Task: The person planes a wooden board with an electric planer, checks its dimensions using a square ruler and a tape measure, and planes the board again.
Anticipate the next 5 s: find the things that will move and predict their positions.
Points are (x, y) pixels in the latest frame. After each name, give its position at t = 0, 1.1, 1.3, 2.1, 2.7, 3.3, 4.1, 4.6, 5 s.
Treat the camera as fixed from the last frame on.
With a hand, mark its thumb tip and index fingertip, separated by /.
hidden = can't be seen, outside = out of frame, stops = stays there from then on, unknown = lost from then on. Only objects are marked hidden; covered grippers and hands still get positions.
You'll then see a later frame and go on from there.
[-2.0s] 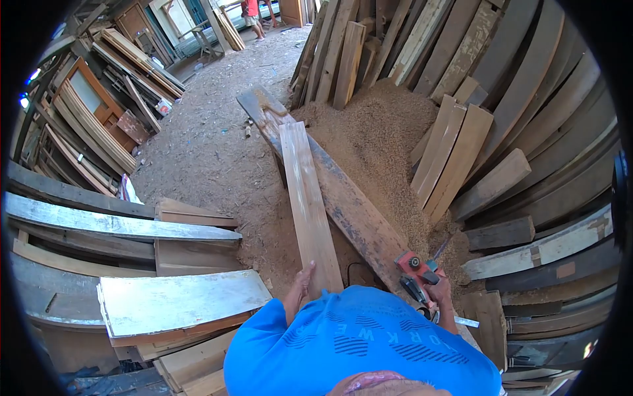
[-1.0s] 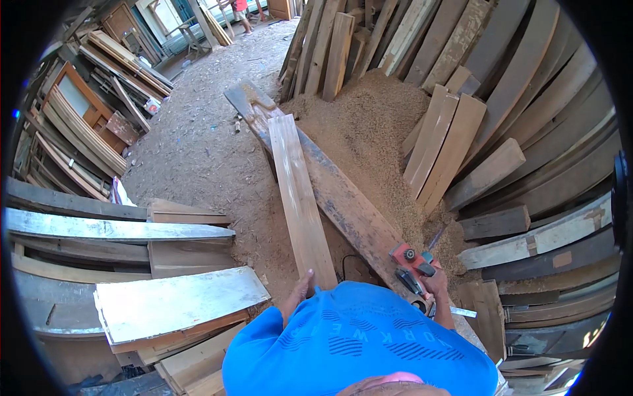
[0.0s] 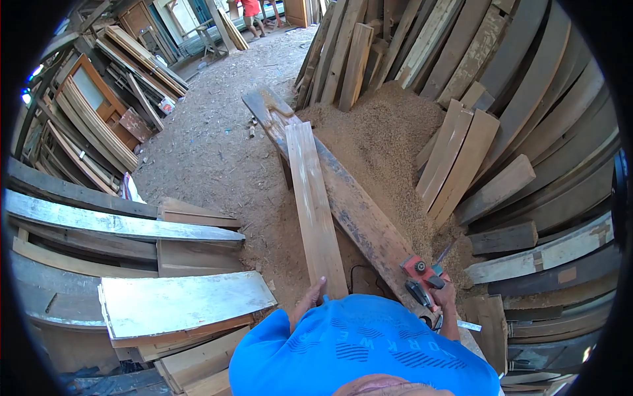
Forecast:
long light wooden board: (313, 205) (337, 219) (336, 218) (350, 222) (368, 207) (362, 209) (362, 217) (337, 211) (336, 192)
left hand: (319, 283)/(323, 287) (345, 276)/(348, 277) (349, 275)/(352, 276) (357, 265)/(362, 259) (332, 216)/(352, 211) (328, 211)/(347, 207) (365, 247)/(370, 241) (346, 261)/(354, 264) (353, 240)/(348, 249)

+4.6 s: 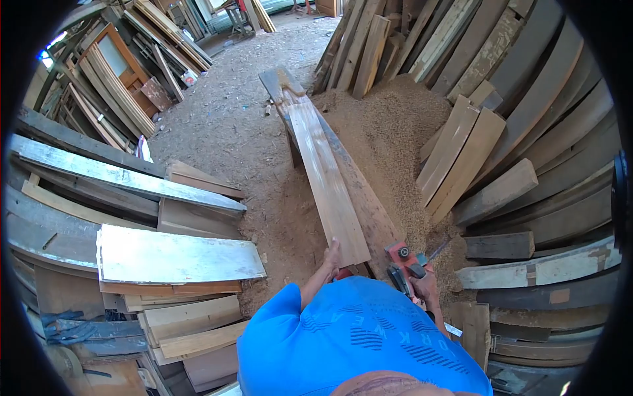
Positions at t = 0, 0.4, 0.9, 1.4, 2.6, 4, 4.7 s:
long light wooden board: (325, 181) (327, 163) (329, 158) (401, 153) stops
left hand: (332, 237)/(341, 242) (342, 216)/(337, 227) (356, 244)/(350, 215) (378, 194)/(380, 186) outside unknown

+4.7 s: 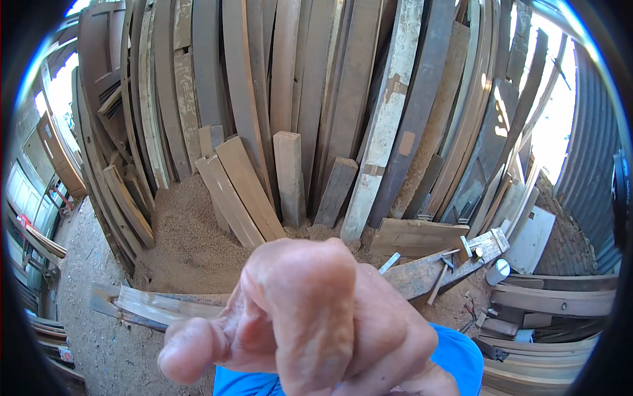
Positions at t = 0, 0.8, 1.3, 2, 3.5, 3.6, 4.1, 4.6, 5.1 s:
left hand: (198, 386)/outside (266, 229)/(291, 237) (320, 271)/(322, 275) (330, 282)/(330, 286) (384, 288)/(399, 290) (382, 291)/(395, 292) (335, 287)/(344, 280) (338, 291)/(345, 284) (346, 296)/(349, 288)

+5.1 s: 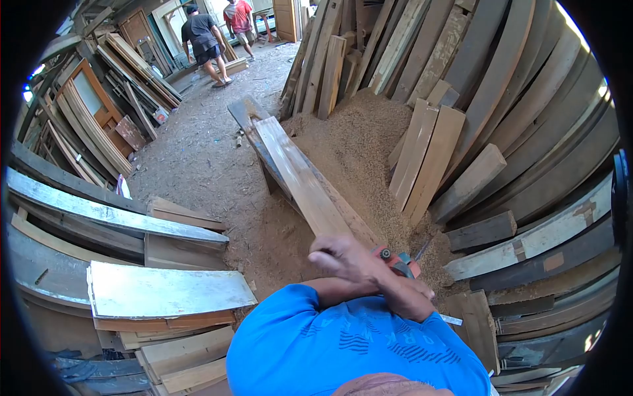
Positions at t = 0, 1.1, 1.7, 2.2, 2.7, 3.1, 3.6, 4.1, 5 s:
long light wooden board: (300, 179) (302, 181) (303, 182) (305, 185) (302, 182) (299, 176) (296, 168) (293, 167) (301, 184)
red corded electric planer: (399, 264) (388, 266) (358, 241) (351, 244) (340, 227) (334, 218) (326, 206) (320, 196) (318, 192)
left hand: (420, 300)/(426, 298) (329, 228)/(306, 227) (313, 212)/(296, 210) (304, 211)/(298, 209) (302, 212)/(299, 209) (301, 213)/(298, 210) (302, 212)/(298, 212) (303, 215)/(298, 214) (349, 284)/(344, 276)
right hand: (316, 253)/(320, 253) (391, 272)/(392, 267) (361, 237)/(362, 247) (353, 244)/(357, 250) (339, 225)/(346, 232) (332, 215)/(338, 222) (322, 199)/(329, 205) (315, 187)/(324, 189) (312, 181)/(317, 189)

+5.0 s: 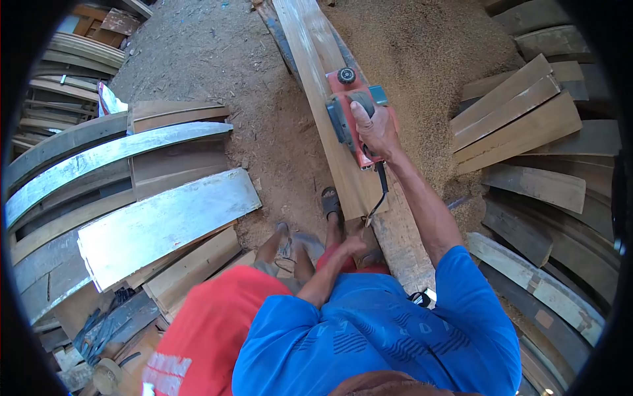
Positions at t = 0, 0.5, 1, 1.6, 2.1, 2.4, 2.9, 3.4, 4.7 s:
long light wooden board: (328, 99) (328, 99) (328, 99) (346, 148) (345, 145) (344, 140) (343, 140) (339, 129) (348, 127)
red corded electric planer: (357, 115) (355, 110) (358, 113) (358, 110) (356, 106) (355, 101) (350, 87) (340, 61) (404, 110)
left hand: (362, 233)/(360, 218) (319, 222)/(315, 223) (325, 185)/(321, 184) (358, 164)/(333, 150) (375, 163)/(349, 143) (376, 151)/(347, 131) (377, 156)/(351, 135) (377, 155)/(352, 134) (374, 146)/(354, 129)
right hand: (353, 105)/(357, 111) (351, 97)/(357, 108) (352, 100)/(356, 107) (353, 95)/(359, 107) (351, 90)/(356, 100) (349, 84)/(357, 98) (343, 66)/(351, 79) (336, 39)/(340, 51) (416, 98)/(412, 104)

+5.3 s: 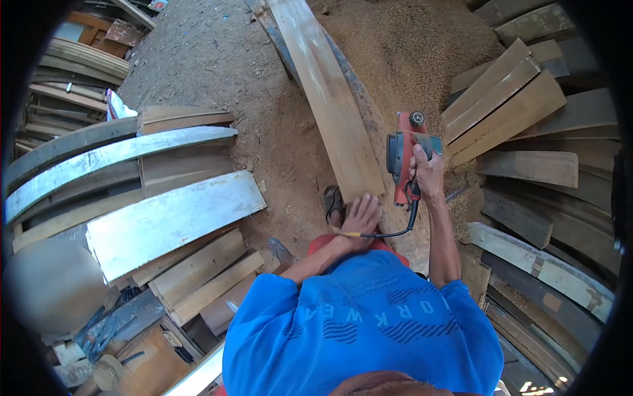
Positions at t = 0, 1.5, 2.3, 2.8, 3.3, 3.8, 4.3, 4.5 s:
long light wooden board: (331, 99) (329, 82) stops
red corded electric planer: (411, 156) (386, 222) (378, 182) (371, 154) (358, 123) (344, 91) (332, 69) (329, 62)
left hand: (375, 230)/(377, 210) (345, 210)/(348, 212) (384, 260)/(388, 249) (361, 236)/(361, 230) (352, 217)/(351, 212) (338, 193)/(336, 191) (338, 183)/(334, 176) (337, 178)/(333, 171)
right hand: (417, 144)/(414, 149) (392, 228)/(391, 231) (381, 190)/(385, 191) (370, 156)/(376, 151) (355, 119)/(361, 117) (338, 80)/(345, 88) (325, 58)/(336, 72) (321, 48)/(331, 60)

